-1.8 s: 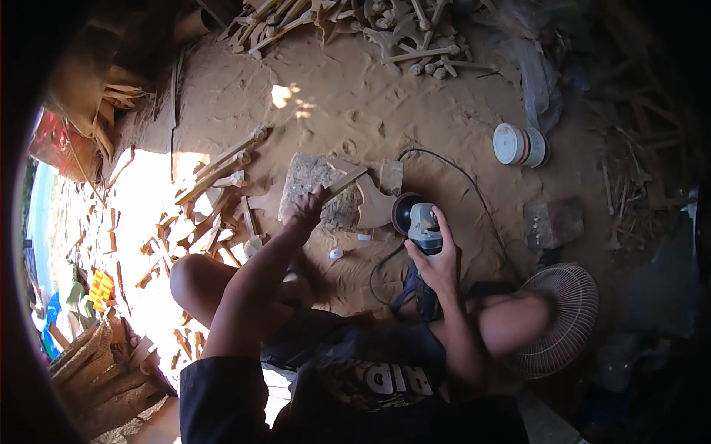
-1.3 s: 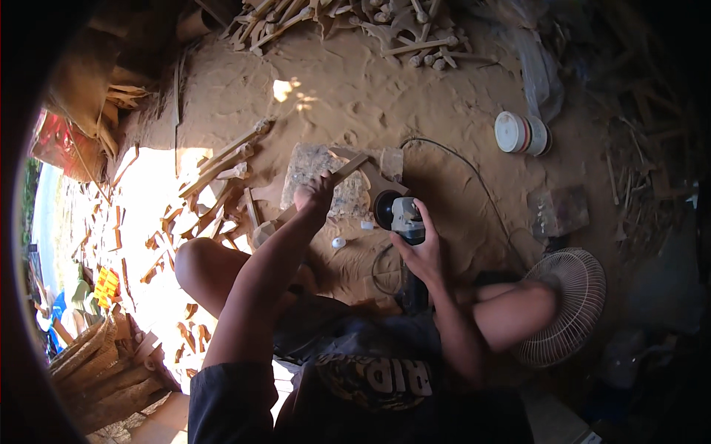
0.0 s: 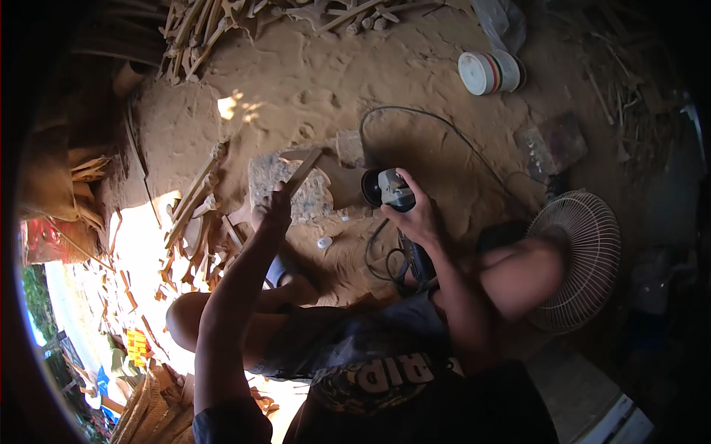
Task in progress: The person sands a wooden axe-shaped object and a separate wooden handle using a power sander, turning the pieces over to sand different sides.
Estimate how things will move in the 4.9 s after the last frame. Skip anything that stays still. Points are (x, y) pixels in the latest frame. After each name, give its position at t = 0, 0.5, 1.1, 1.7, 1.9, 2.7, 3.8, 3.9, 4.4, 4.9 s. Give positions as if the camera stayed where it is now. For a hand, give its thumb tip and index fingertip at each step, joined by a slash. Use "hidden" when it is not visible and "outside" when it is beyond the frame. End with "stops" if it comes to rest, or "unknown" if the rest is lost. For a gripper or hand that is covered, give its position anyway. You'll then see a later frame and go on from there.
wooden axe: (303, 170) (301, 169) (303, 170) (294, 172) (295, 182) (319, 195) (331, 198) stops
power sander (angle grinder): (398, 195) (398, 187) (405, 178) (435, 156) (434, 157) (417, 169) (385, 199) (389, 195) (374, 196) (359, 180)
left hand: (282, 206)/(278, 186) (279, 202)/(276, 195) (279, 204)/(276, 189) (294, 212)/(285, 190) (297, 213)/(296, 193) (339, 211)/(338, 215) (353, 240)/(355, 240) (353, 239)/(355, 237) (354, 241)/(357, 240) (354, 242)/(358, 243)
right hand: (385, 208)/(398, 170) (385, 201)/(396, 163) (392, 187)/(404, 154) (417, 161)/(450, 130) (419, 165)/(450, 135) (400, 179)/(426, 138) (378, 213)/(378, 174) (383, 207)/(386, 168) (371, 211)/(369, 171) (351, 195)/(355, 152)

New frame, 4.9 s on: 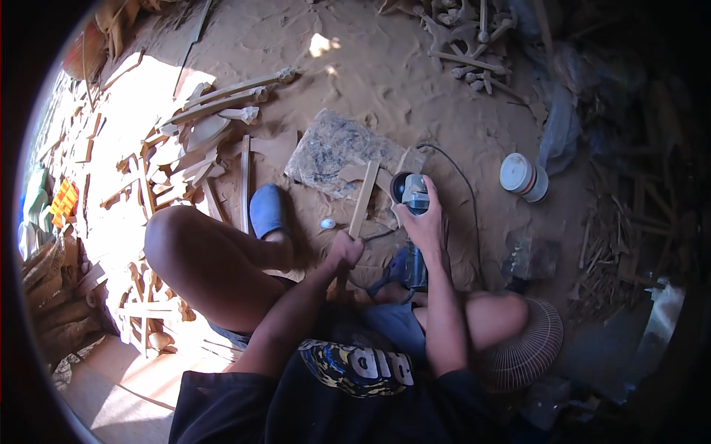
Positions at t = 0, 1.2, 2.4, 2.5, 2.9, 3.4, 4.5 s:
power sander (angle grinder): (417, 200) (415, 200) (398, 185) (401, 186) (399, 182) (420, 200) (424, 198)
right hand: (403, 206)/(428, 177) (404, 207)/(427, 178) (388, 193)/(409, 162) (392, 194)/(413, 164) (388, 187)/(411, 159) (406, 205)/(432, 179) (413, 206)/(437, 179)

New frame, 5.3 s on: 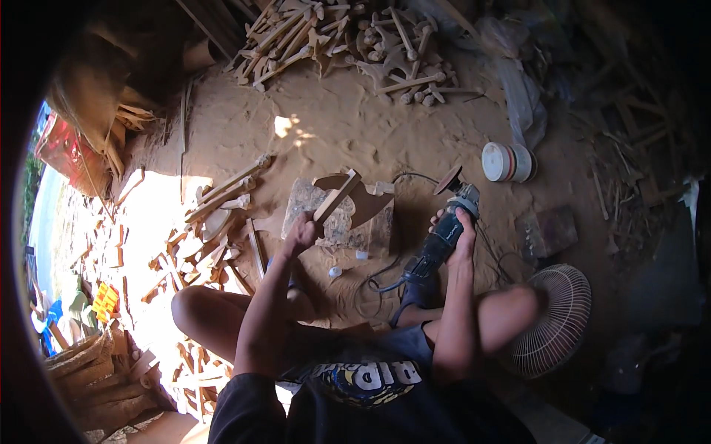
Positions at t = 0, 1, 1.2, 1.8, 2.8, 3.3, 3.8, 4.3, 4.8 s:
wooden axe: (337, 196) (327, 208) (327, 208) (325, 208) (328, 210) (325, 209) (323, 208) (328, 210) (328, 212)
power sander (angle grinder): (451, 224) (393, 233) (401, 230) (410, 230) (397, 226) (398, 223) (408, 223) (378, 214) (373, 217)
left hand: (315, 225)/(319, 230) (323, 226)/(315, 235) (322, 227)/(314, 234) (323, 228)/(315, 235) (325, 230)/(307, 241) stops
right hand: (460, 208)/(449, 204) (383, 245)/(400, 210) (391, 240)/(411, 207) (397, 239)/(421, 207) (385, 235)/(405, 204) (386, 232)/(406, 201) (395, 230)/(416, 200) (362, 224)/(383, 193) (357, 228)/(376, 196)

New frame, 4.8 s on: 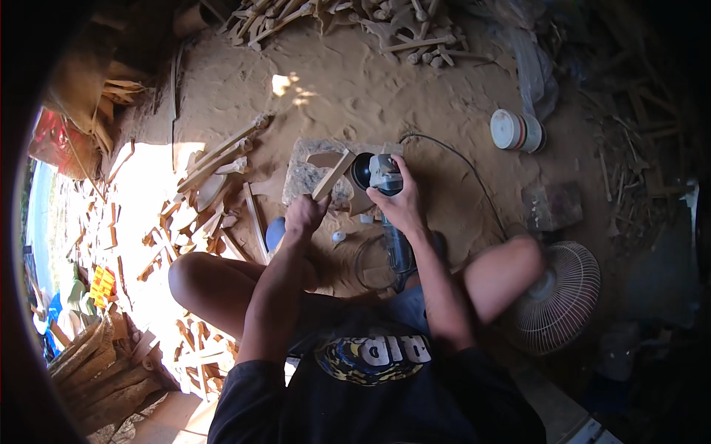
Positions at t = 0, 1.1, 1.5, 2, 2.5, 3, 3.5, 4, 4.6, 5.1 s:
wooden axe: (336, 173) (335, 173) (336, 173) (332, 173) (336, 170) (328, 154) (320, 192) stops
power sander (angle grinder): (387, 180) (399, 192) (392, 185) (393, 186) (395, 195) (431, 185) (402, 199) (374, 215) (382, 218) (386, 225)
left hand: (330, 194)/(311, 207) (330, 195)/(311, 206) (331, 194)/(311, 205) (328, 194)/(310, 206) (329, 193)/(312, 204) (331, 177)/(323, 194) (332, 227)/(341, 238) (334, 230)/(342, 244) stops
right hand: (369, 191)/(391, 157) (386, 201)/(404, 169) (375, 193)/(399, 164) (375, 193)/(401, 164) (379, 202)/(401, 168) (417, 193)/(442, 162) (395, 210)/(409, 172) (370, 231)/(374, 191) (374, 232)/(383, 191) (379, 238)/(386, 199)

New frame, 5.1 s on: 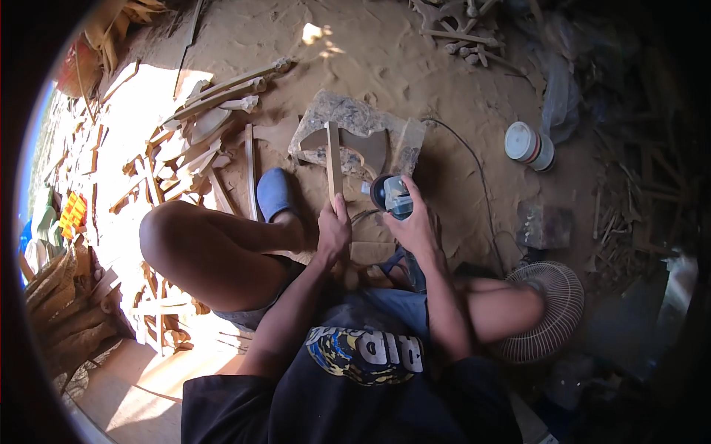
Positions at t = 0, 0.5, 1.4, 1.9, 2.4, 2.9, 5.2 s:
wooden axe: (334, 155) (333, 154) (330, 154) (331, 156) (331, 156) (330, 157) (421, 127)
power sander (angle grinder): (399, 201) (401, 175) (370, 161) (387, 176) (368, 162) (377, 166) (507, 178)
left hand: (340, 195)/(344, 210) (341, 194)/(345, 208) (342, 195)/(346, 208) (341, 196)/(346, 207) (342, 196)/(347, 210) (342, 197)/(347, 207) (332, 188)/(322, 185)
right hand: (389, 212)/(405, 174) (390, 188)/(409, 149) (363, 177)/(375, 135) (377, 188)/(392, 148) (361, 177)/(374, 136) (367, 179)/(381, 140) (509, 170)/(523, 163)

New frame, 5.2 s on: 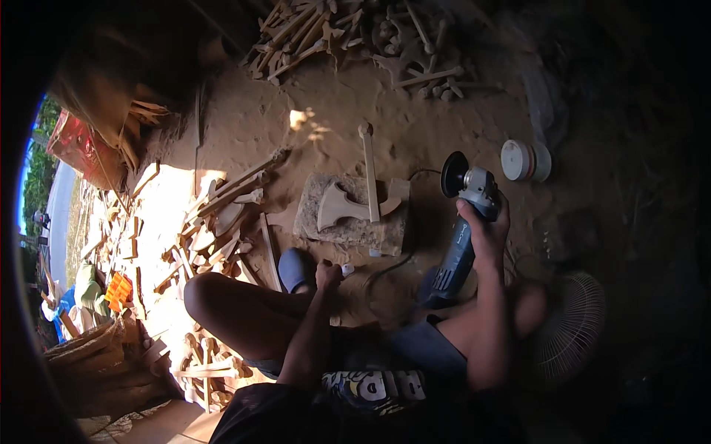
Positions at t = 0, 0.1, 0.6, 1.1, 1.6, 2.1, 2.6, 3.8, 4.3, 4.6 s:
wooden axe: (370, 195) (370, 195) (377, 180) (368, 227) stops
power sander (angle grinder): (472, 211) (471, 213) (484, 210) (415, 236) (407, 254) (403, 256) (403, 251) (415, 250) (420, 237) (426, 239)
left hand: (339, 258)/(331, 257) (321, 239)/(312, 236) (349, 203)/(353, 196) (343, 253)/(342, 257) (350, 245)/(347, 247) stops
right hand: (468, 202)/(488, 189) (457, 208)/(481, 191) (470, 205)/(497, 193) (404, 249)/(418, 212) (404, 268)/(410, 231) (397, 270)/(403, 233) (400, 265)/(404, 229) (410, 262)/(419, 227) (415, 249)/(424, 215) (418, 250)/(431, 217)

